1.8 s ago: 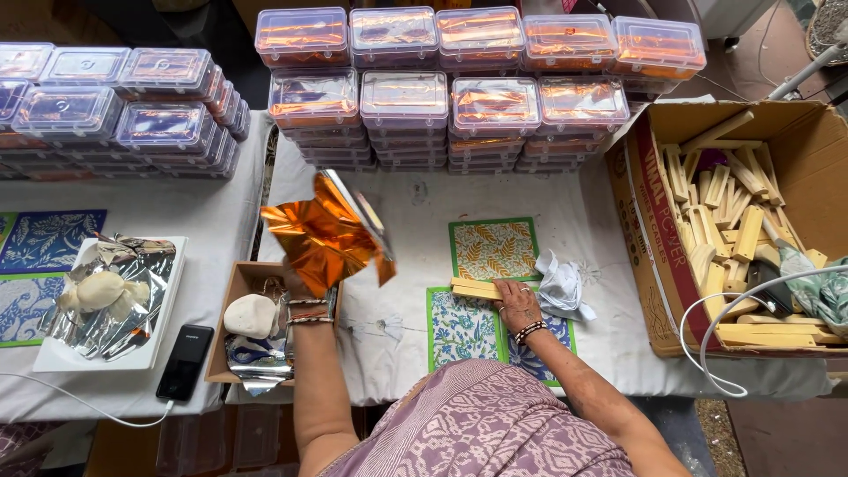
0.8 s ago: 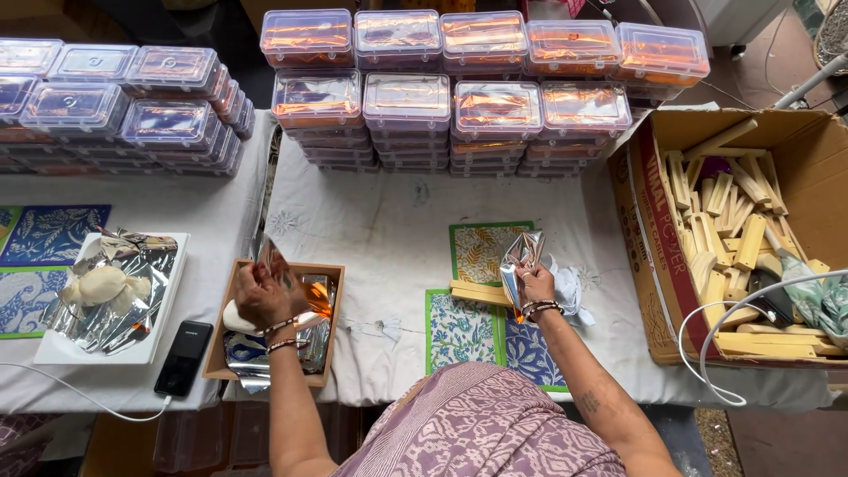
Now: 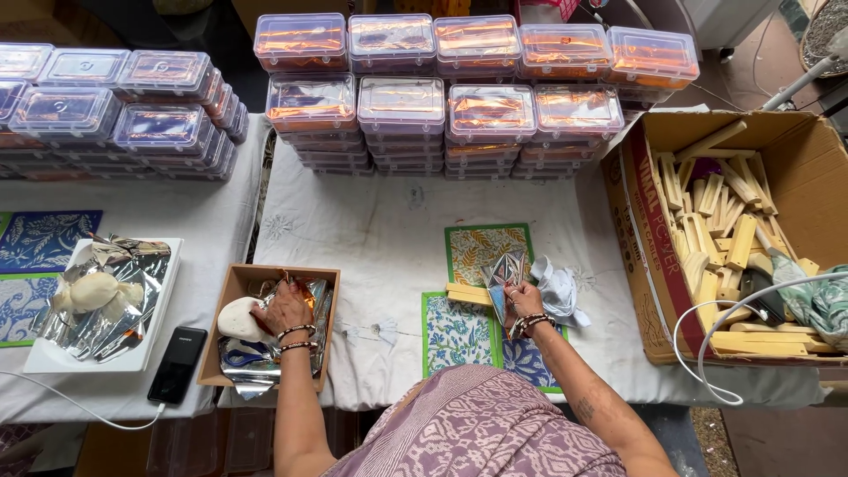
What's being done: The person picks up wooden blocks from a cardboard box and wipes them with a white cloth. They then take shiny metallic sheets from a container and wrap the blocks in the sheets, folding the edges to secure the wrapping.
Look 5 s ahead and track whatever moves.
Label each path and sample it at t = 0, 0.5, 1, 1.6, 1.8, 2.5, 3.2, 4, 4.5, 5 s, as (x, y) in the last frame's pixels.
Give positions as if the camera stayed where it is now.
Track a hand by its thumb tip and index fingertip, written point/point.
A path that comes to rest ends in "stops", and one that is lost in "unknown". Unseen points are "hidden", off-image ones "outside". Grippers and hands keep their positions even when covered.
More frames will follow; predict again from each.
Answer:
orange and silver foil sheet: (504, 281) (505, 279) (504, 280) (506, 277) (506, 277) (506, 276) (503, 277) (486, 247) (496, 245) (465, 221)
orange and silver foil sheet: (298, 297) (307, 296) (302, 295) (289, 304) (289, 302) (306, 315) stops
round white stone: (241, 318) (241, 318) (241, 318) (241, 318) (241, 318) (227, 315) (277, 303) (289, 316) stops
left hand: (297, 286)/(288, 287) (299, 295)/(291, 301) (299, 299)/(290, 298) (229, 287)/(201, 282) (284, 280)/(269, 272) (237, 304)/(206, 310) (288, 303)/(274, 290) (415, 257)/(411, 241) (471, 252)/(476, 255) (443, 213)/(443, 210)
right hand: (505, 286)/(506, 288) (507, 286)/(506, 285) (507, 287)/(506, 285) (506, 286)/(507, 288) (505, 287)/(507, 289) (506, 286)/(506, 288) (504, 288)/(503, 288) (491, 249)/(489, 250) (506, 240)/(501, 240) (477, 290)/(485, 262)

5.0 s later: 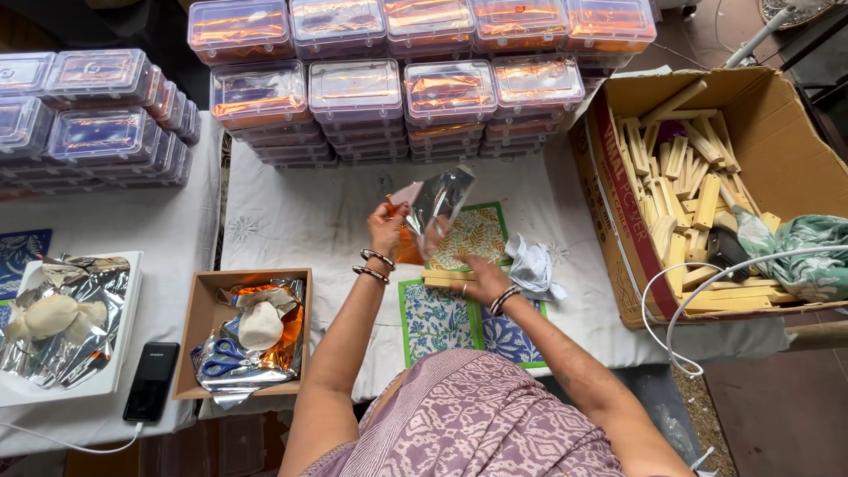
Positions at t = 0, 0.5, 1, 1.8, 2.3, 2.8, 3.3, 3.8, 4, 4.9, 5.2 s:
orange and silver foil sheet: (432, 212) (413, 238) (417, 174) (457, 226) (464, 230) (462, 227) (459, 218) stops
pair of wooden blocks: (449, 280) (495, 252) (527, 253) (526, 253) (528, 252) (519, 243) (453, 248) (452, 251) (455, 251) (461, 243) (462, 239)
left hand: (408, 206)/(408, 203) (404, 208)/(401, 204) (426, 186)/(428, 184) (451, 265)/(455, 251) (463, 264)/(466, 250) (458, 258)/(457, 237) (440, 259)/(443, 249) (437, 247)/(427, 222) (450, 261)/(442, 233) (450, 242)/(446, 238) (441, 234)/(443, 230)
right hand: (449, 280)/(455, 252) (499, 271)/(510, 253) (528, 269)/(542, 253) (528, 270)/(543, 253) (530, 270)/(544, 254) (524, 260)/(536, 245) (467, 262)/(468, 238) (476, 243)/(481, 227) (472, 250)/(473, 232) (486, 256)/(471, 234) (488, 248)/(481, 230)

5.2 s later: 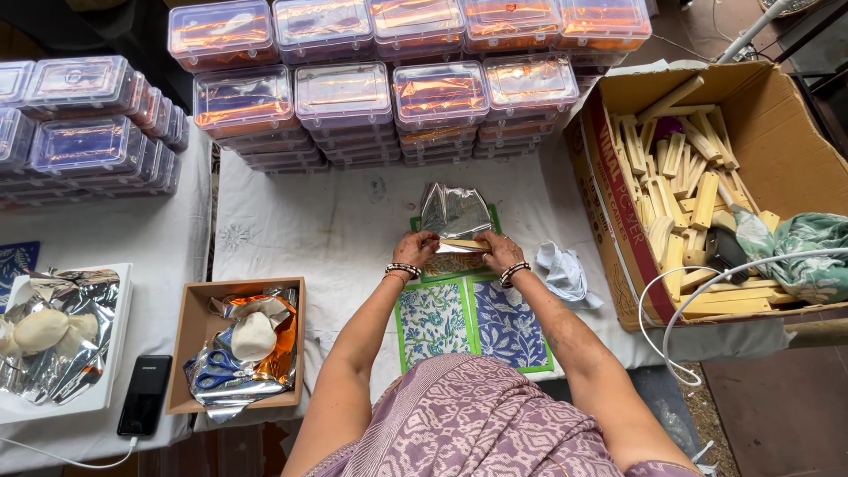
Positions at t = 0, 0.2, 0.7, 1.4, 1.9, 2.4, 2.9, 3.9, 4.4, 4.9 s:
orange and silver foil sheet: (456, 219) (455, 221) (457, 220) (458, 222) (458, 222) (450, 227) (448, 230) (452, 238) stops
left hand: (438, 242)/(440, 237) (430, 234)/(430, 238) (442, 254)/(452, 240) (439, 251)/(448, 238) (436, 258)/(444, 241) (440, 254)/(445, 241) (439, 246)/(440, 242) (430, 252)/(436, 239) (429, 261)/(435, 248) (431, 249)/(433, 241)
right hand: (486, 256)/(478, 237) (477, 252)/(479, 238) (477, 252)/(479, 238) (505, 231)/(503, 228) (492, 238)/(493, 233) (482, 249)/(469, 239) (482, 247)/(466, 238) (473, 245)/(473, 244) (480, 260)/(472, 247) (473, 247)/(469, 241)

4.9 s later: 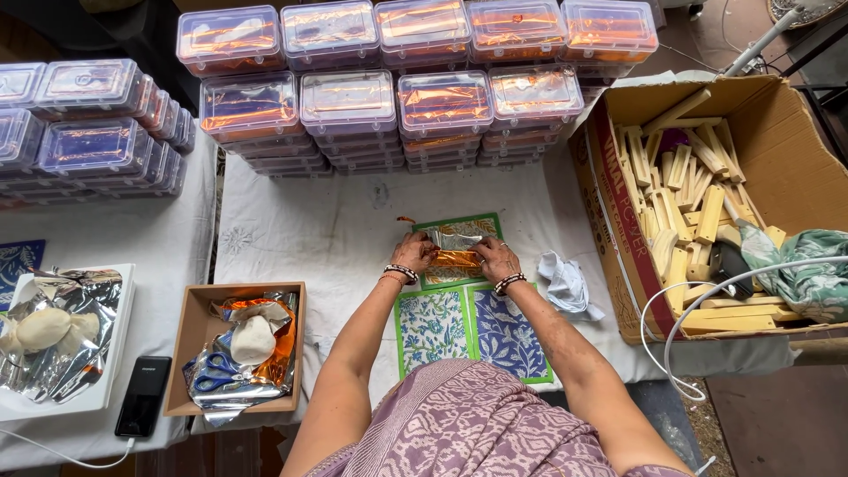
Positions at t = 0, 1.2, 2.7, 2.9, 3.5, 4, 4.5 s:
right hand: (475, 254)/(472, 249) (475, 257)/(473, 246) (479, 259)/(480, 252) (479, 256)/(479, 248) (484, 270)/(472, 253) (481, 262)/(474, 249) (487, 268)/(475, 246)

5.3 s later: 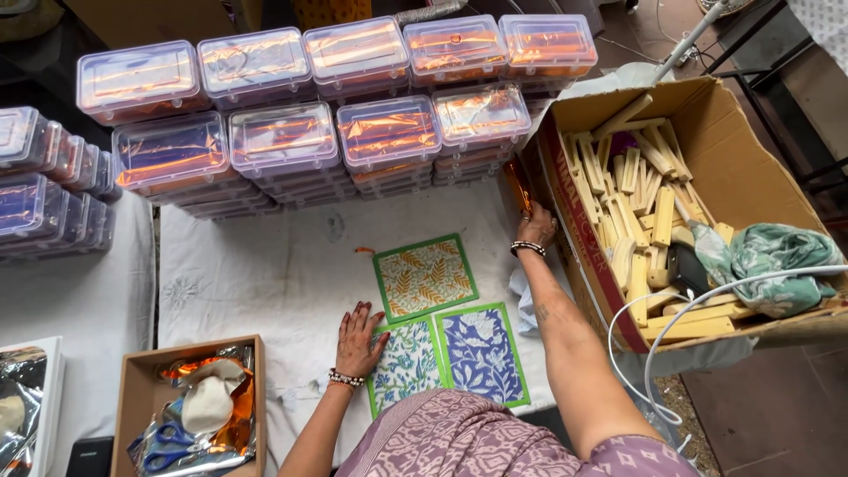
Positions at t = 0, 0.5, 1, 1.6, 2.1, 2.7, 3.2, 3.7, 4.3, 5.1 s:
right hand: (525, 212)/(532, 201) (524, 212)/(529, 198) (527, 227)/(531, 222) (584, 262)/(584, 256) (571, 410)/(578, 408) (704, 256)/(702, 261) (633, 210)/(650, 187) (660, 148)/(657, 139) (650, 158)/(665, 151) (632, 178)/(642, 162)

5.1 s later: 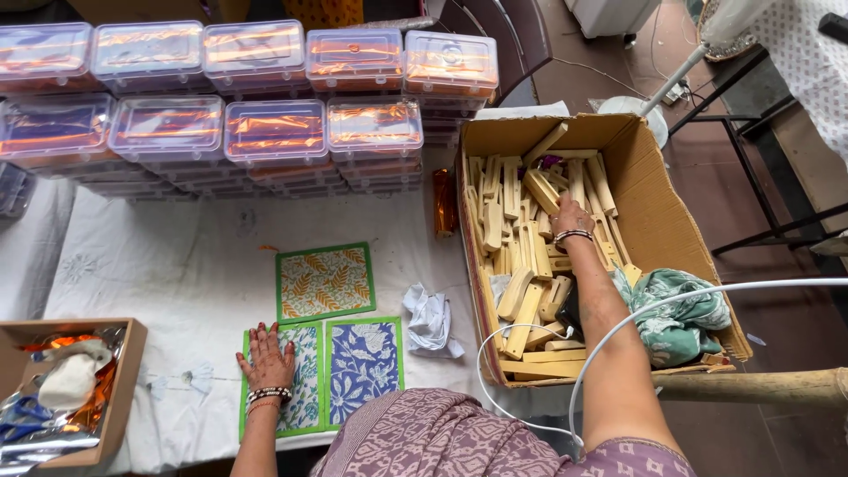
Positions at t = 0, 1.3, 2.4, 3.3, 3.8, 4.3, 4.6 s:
white cloth: (429, 319) (429, 319) (373, 303) (306, 314) (394, 290) (383, 312) (352, 309)
slotted wooden block: hidden (395, 380) (308, 294) (319, 299) (323, 333) (306, 345) (306, 345)
slotted wooden block: (543, 193) (401, 386) (280, 310) (280, 310) (280, 310) (290, 307) (313, 304)
left hand: (291, 342)/(272, 322) (278, 350)/(270, 324) (301, 313)/(303, 325) (319, 340)/(305, 309) (316, 357)/(314, 332) (275, 324)/(277, 310) (311, 318)/(308, 316)
right hand: (550, 217)/(562, 202) (420, 395)/(420, 385) (372, 301)/(376, 288) (312, 302)/(318, 289) (407, 266)/(407, 266) (380, 341)/(377, 315) (359, 304)/(360, 297)

